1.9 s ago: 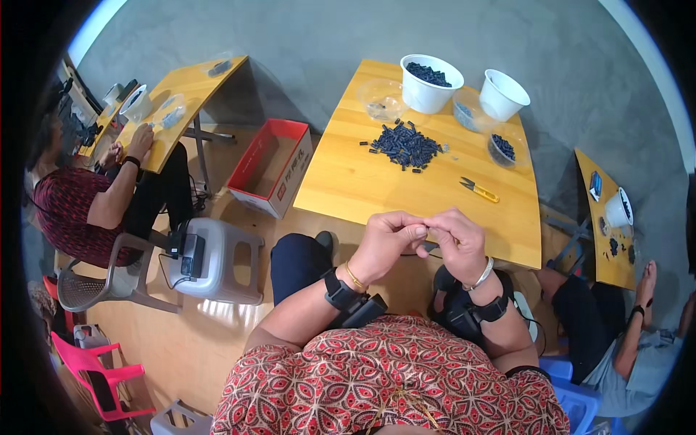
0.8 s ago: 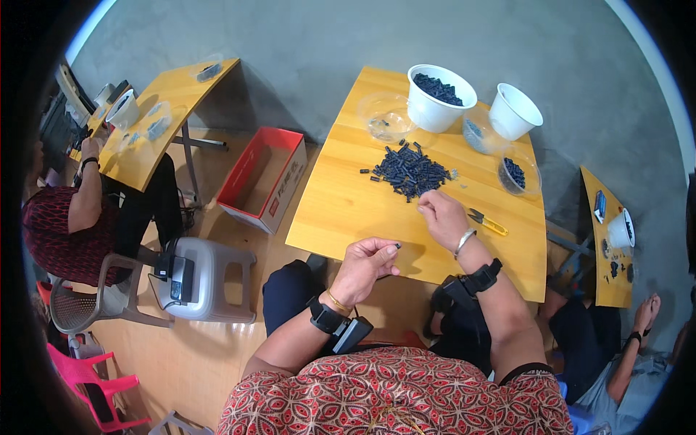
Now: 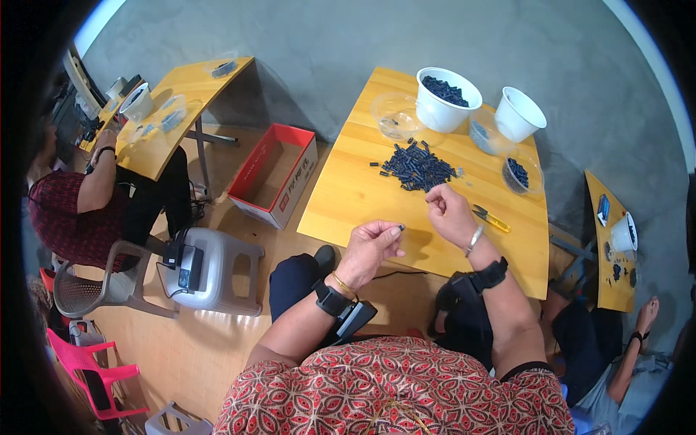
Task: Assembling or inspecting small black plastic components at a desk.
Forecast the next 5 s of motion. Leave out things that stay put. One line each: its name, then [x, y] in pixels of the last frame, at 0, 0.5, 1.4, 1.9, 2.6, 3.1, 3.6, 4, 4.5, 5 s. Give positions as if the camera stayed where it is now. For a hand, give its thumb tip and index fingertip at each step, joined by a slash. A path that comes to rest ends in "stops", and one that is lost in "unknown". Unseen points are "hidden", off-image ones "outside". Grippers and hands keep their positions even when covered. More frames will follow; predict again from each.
small black plastic component: [402, 227] [430, 245] [434, 256] [435, 256] [432, 263] [431, 263] [432, 259] [435, 257] [429, 253] [429, 251]
left hand: [395, 232]/[401, 231] [421, 248]/[430, 244] [427, 260]/[435, 254] [428, 261]/[437, 254] [423, 265]/[430, 263] [425, 265]/[430, 265] [426, 260]/[434, 259] [425, 260]/[432, 256] [417, 250]/[426, 248] [419, 249]/[429, 245]
right hand: [431, 209]/[428, 203] [440, 248]/[433, 245] [444, 262]/[445, 259] [445, 261]/[446, 258] [444, 266]/[442, 268] [446, 266]/[439, 269] [446, 263]/[441, 259] [446, 260]/[444, 256] [437, 260]/[437, 258] [436, 259]/[435, 256]

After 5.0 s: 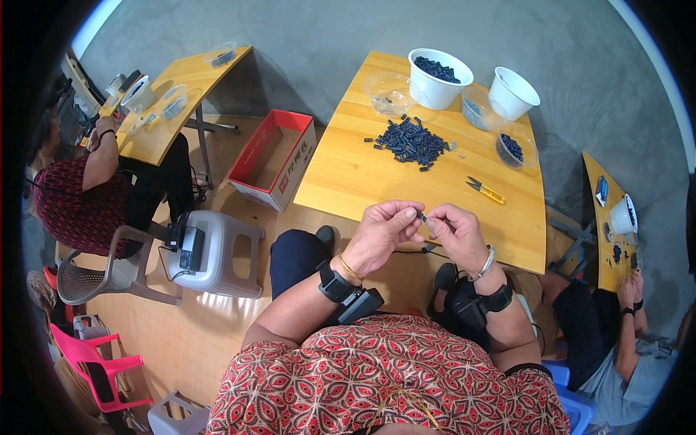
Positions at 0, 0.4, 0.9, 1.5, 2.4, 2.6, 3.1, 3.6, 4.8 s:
small black plastic component: [421, 216] [422, 210] [425, 214] hidden hidden hidden [418, 185] [440, 205] hidden
left hand: [410, 213]/[420, 210] [419, 216]/[423, 213] [422, 220]/[422, 216] [415, 221]/[415, 221] [415, 221]/[414, 224] [413, 222]/[413, 224] [420, 192]/[419, 197] [430, 209]/[432, 210] [423, 214]/[427, 212]
right hand: [428, 224]/[427, 223] [427, 220]/[428, 218] [434, 218]/[432, 215] [426, 193]/[419, 193] [420, 192]/[418, 197] [418, 193]/[417, 196] [428, 207]/[431, 194] [446, 208]/[448, 204] [467, 159]/[467, 154]

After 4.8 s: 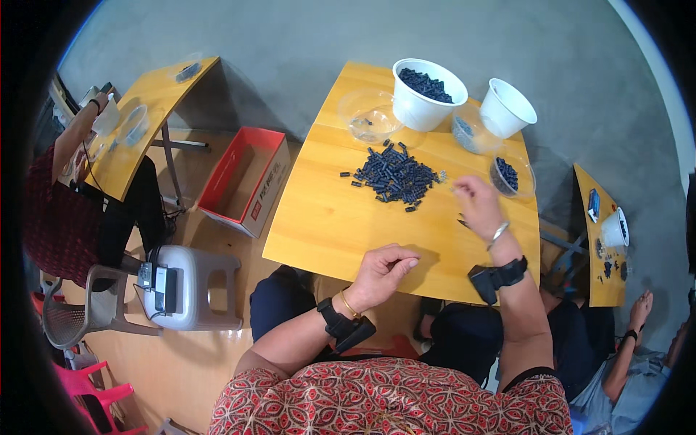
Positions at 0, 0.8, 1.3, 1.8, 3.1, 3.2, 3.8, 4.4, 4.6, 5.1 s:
small black plastic component: hidden [404, 234] [403, 248] [401, 249] [433, 283] [433, 284] [434, 284] [437, 294] [436, 296] [432, 301]
tiny silver metal piece: hidden [456, 190] [456, 190] hidden [447, 301] [448, 303] [445, 307] [451, 320] [449, 330] [453, 338]
left hand: [411, 264]/[416, 261] [394, 245]/[402, 241] [396, 250]/[401, 248] [395, 252]/[399, 250] [419, 286]/[434, 283] [419, 287]/[434, 285] [423, 289]/[431, 287] [427, 299]/[434, 290] [431, 308]/[439, 294] [431, 311]/[438, 301]
right hand: [461, 194]/[460, 188] [411, 239]/[410, 233] [464, 199]/[462, 194] [461, 200]/[462, 198] [456, 297]/[461, 295] [456, 298]/[461, 297] [456, 301]/[458, 300] [452, 316]/[454, 313] [454, 323]/[456, 321] [459, 329]/[461, 325]

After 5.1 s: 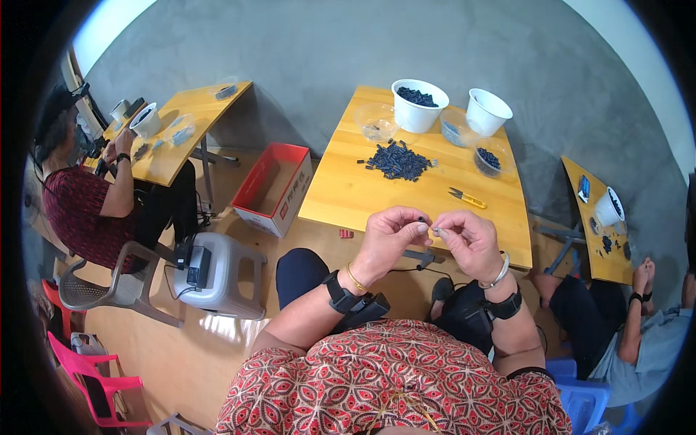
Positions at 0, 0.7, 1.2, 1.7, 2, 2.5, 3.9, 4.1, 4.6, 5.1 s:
small black plastic component: [421, 220] [422, 225] [424, 229] [431, 232] [418, 226] [402, 218] [395, 212] [398, 212] [411, 219] [416, 224]
left hand: [421, 228]/[425, 220] [420, 234]/[421, 225] [419, 236]/[421, 231] [426, 240]/[428, 236] [423, 239]/[425, 236] [400, 223]/[402, 220] [391, 216]/[394, 215] [393, 217]/[398, 215] [405, 225]/[411, 217] [409, 229]/[416, 222]
right hand: [442, 235]/[442, 230] [440, 229]/[439, 225] [439, 235]/[439, 229] [449, 240]/[447, 227] [427, 267]/[430, 221] [422, 197]/[424, 195] [423, 189]/[423, 188] [428, 192]/[425, 190] [430, 222]/[425, 219] [426, 225]/[422, 224]

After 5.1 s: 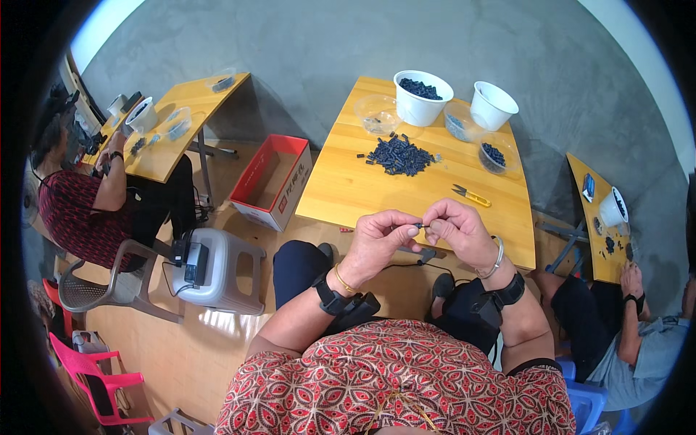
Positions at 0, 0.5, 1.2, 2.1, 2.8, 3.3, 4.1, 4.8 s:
small black plastic component: [419, 225] [418, 225] hidden [414, 221] [418, 219] hidden hidden [414, 207]
left hand: [412, 231]/[419, 223] [414, 230]/[420, 224] [414, 235]/[420, 230] [404, 222]/[415, 216] [417, 222]/[418, 217] [414, 226]/[414, 224] [409, 227]/[409, 231] [414, 212]/[414, 218]
right hand: [429, 227]/[425, 226] [429, 227]/[426, 225] [424, 230]/[423, 232] [423, 231]/[425, 226] [423, 225]/[425, 221] [424, 197]/[419, 194] [412, 201]/[412, 206] [420, 220]/[421, 210]

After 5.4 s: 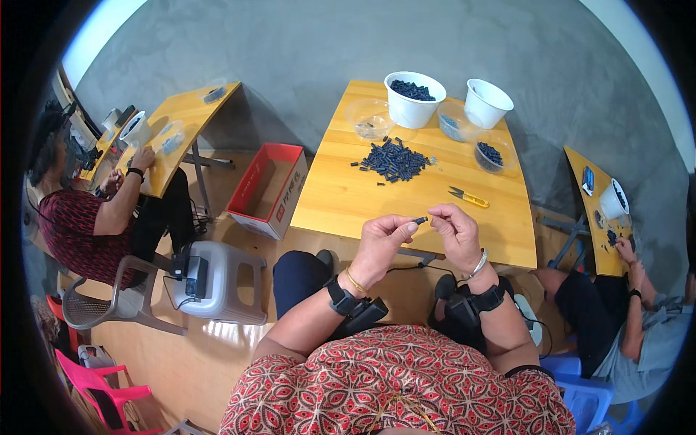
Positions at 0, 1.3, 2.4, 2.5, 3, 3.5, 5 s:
small black plastic component: [420, 220] [490, 145] hidden hidden hidden hidden hidden
small black plastic component: hidden hidden [403, 191] [400, 206] [395, 221] [393, 218] [428, 256]
left hand: [413, 228]/[415, 225] [402, 225]/[406, 225] [382, 215]/[386, 213] [384, 216]/[389, 213] [390, 223]/[394, 222] [387, 220]/[393, 217] [420, 258]/[428, 252]
right hand: [434, 222]/[432, 216] [494, 148]/[497, 142] [404, 197]/[405, 193] [402, 214]/[402, 209] [442, 184]/[442, 184] [442, 174]/[443, 172] [440, 266]/[443, 261]

